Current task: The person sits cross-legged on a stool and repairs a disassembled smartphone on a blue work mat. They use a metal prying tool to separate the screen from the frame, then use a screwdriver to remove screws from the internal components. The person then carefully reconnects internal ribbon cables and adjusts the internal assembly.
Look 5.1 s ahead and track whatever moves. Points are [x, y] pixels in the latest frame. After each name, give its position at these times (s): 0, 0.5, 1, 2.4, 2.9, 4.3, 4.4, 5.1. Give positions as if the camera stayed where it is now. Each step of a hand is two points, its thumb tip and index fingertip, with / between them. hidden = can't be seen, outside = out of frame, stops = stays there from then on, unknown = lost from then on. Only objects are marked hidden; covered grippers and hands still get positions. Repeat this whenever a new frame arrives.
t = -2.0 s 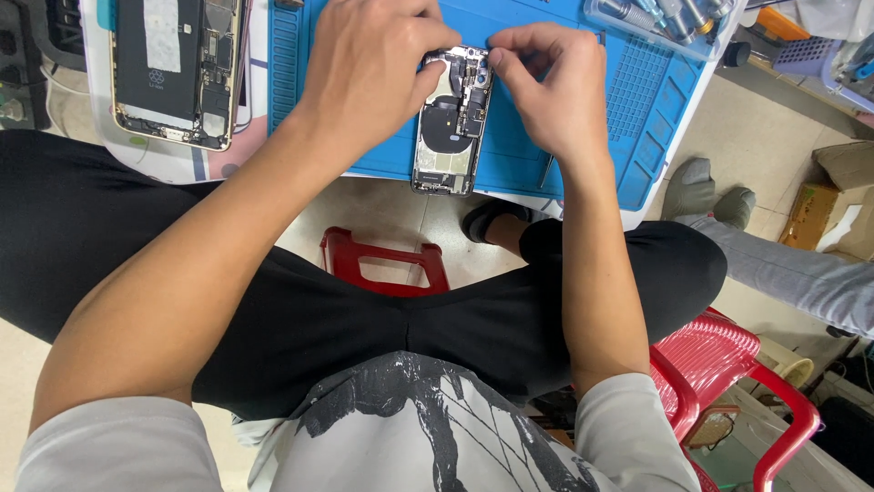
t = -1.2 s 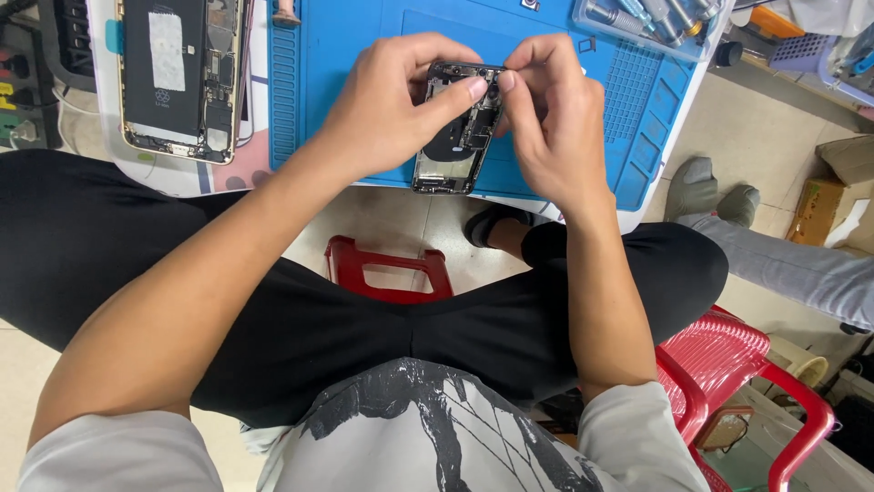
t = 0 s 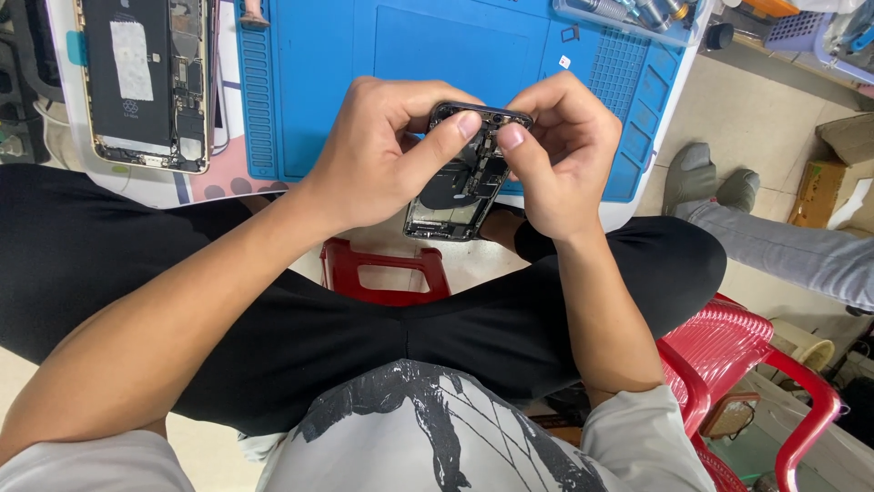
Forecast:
opened black smartphone chassis with exposed charging coil: [463, 172] [467, 176] [457, 192] [494, 238] [493, 253] [455, 219] [454, 210] [450, 211]
left hand: [477, 116]/[496, 129] [476, 120]/[500, 132] [481, 140]/[493, 150] [488, 207]/[507, 101] [491, 217]/[512, 111] [474, 161]/[497, 140] [474, 159]/[489, 139] [471, 159]/[482, 151]
right hand: [505, 120]/[514, 127] [511, 126]/[524, 133] [496, 135]/[501, 126] [516, 132]/[498, 158] [502, 143]/[487, 163] [500, 165]/[502, 172] [490, 164]/[497, 174] [485, 172]/[493, 177]

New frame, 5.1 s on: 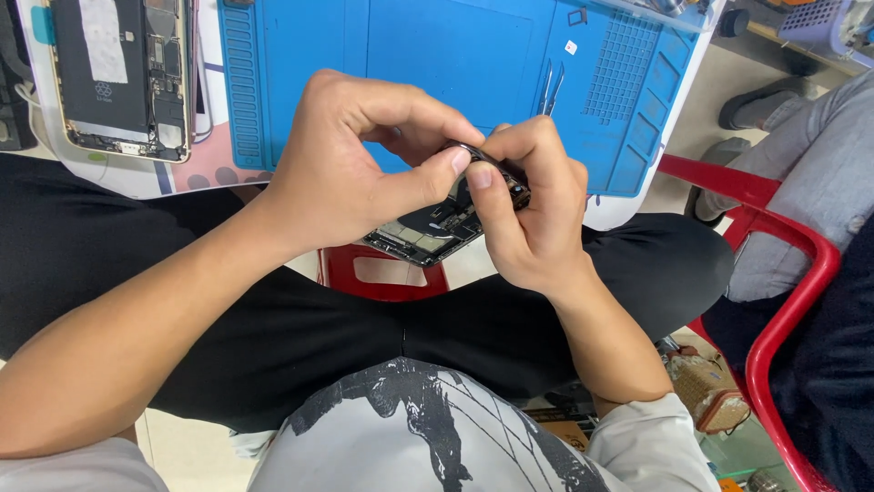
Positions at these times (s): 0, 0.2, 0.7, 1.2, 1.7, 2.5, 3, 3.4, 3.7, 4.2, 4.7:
opened black smartphone chassis with exposed charging coil: [444, 209] [441, 207] [442, 205] [434, 202] [426, 198] [424, 197] [425, 203] [422, 199] [425, 191] [417, 173] [424, 135]
left hand: [467, 153]/[479, 145] [456, 148]/[474, 142] [454, 146]/[482, 136] [446, 149]/[456, 148] [444, 115]/[451, 107] [449, 119]/[444, 103] [452, 120]/[442, 102] [449, 116]/[440, 98] [455, 128]/[448, 112] [458, 119]/[458, 107] [420, 56]/[406, 43]
right hand: [482, 168]/[491, 173] [476, 161]/[482, 166] [482, 155]/[486, 162] [464, 164]/[469, 170] [482, 139]/[462, 116] [488, 142]/[466, 115] [485, 138]/[461, 119] [503, 147]/[465, 116] [482, 140]/[464, 133] [473, 132]/[460, 112] [460, 119]/[449, 121]

